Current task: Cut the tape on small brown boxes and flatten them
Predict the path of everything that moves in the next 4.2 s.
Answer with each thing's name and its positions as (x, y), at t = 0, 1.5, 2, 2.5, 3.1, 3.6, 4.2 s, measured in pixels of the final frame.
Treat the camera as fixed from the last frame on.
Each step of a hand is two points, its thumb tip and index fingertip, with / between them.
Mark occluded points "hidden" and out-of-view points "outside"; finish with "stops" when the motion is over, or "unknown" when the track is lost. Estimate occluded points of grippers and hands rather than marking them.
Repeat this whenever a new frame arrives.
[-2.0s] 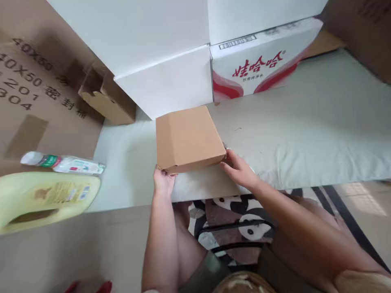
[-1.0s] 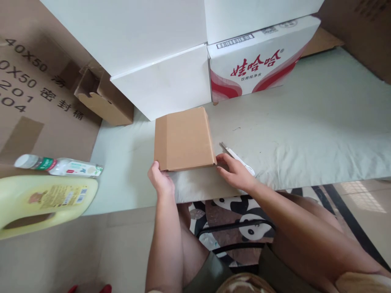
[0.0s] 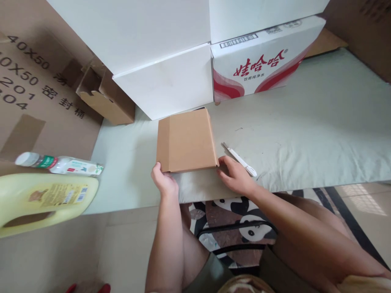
white utility knife: (240, 160) (235, 153) (232, 152) (232, 157) (230, 162) (233, 170) (234, 163)
right hand: (219, 171)/(218, 166) (234, 158)/(233, 159) (231, 156)/(224, 150) (232, 153)/(223, 150) (231, 159)/(221, 156) (230, 166)/(218, 164) (237, 163)/(229, 164)

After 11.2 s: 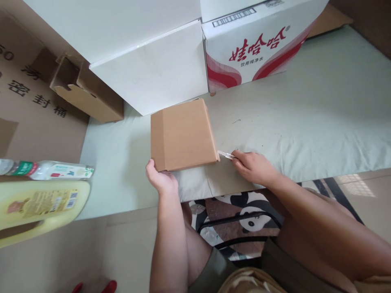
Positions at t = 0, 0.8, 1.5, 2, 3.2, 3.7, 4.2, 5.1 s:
small brown cardboard box: (183, 136) (181, 136) (181, 135) (179, 132) (168, 133) (170, 125) (172, 116) (141, 119)
white utility knife: (232, 157) (232, 158) (231, 158) (235, 170) (241, 146) (244, 141) (250, 134) (243, 140)
left hand: (149, 159)/(156, 153) (147, 158)/(153, 154) (149, 157)/(154, 154) (149, 160)/(155, 156) (137, 160)/(144, 157) unknown
right hand: (234, 159)/(235, 164) (233, 160)/(234, 164) (235, 160)/(235, 167) (223, 163)/(227, 168) (244, 152)/(234, 146) (244, 146)/(234, 144) (252, 143)/(245, 145) (241, 147)/(237, 145)

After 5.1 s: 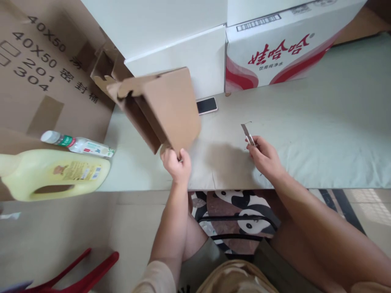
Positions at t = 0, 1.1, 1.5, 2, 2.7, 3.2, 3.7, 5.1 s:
small brown cardboard box: (162, 110) (202, 120) (209, 129) (212, 132) (199, 124) (215, 140) (211, 129) (198, 124)
white utility knife: (250, 140) (255, 141) (255, 139) (256, 139) (260, 135) (270, 137) (257, 150) (263, 140)
left hand: (184, 148)/(181, 158) (169, 142)/(173, 141) (177, 142)/(180, 144) (189, 146)/(185, 147) (171, 141)/(175, 140) (183, 145)/(182, 149) (180, 142)/(182, 143) (170, 140)/(175, 139)
right hand: (248, 146)/(245, 144) (257, 144)/(253, 142) (255, 139)/(251, 148) (257, 141)/(249, 147) (262, 141)/(254, 143) (266, 139)/(257, 140) (253, 150)/(241, 150) (266, 143)/(259, 138)

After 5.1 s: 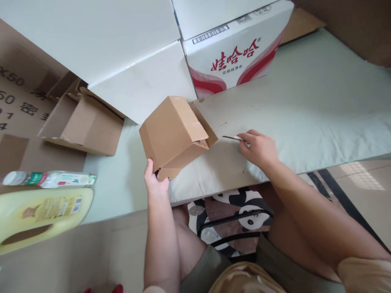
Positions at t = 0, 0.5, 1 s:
small brown cardboard box: (175, 136) (202, 152) (201, 143)
white utility knife: (239, 140) (263, 145) (263, 145)
left hand: (149, 157)/(155, 154) (168, 161)/(171, 163) (165, 158)/(168, 159)
right hand: (242, 142)/(236, 138) (235, 146)/(229, 129) (233, 147)/(226, 136)

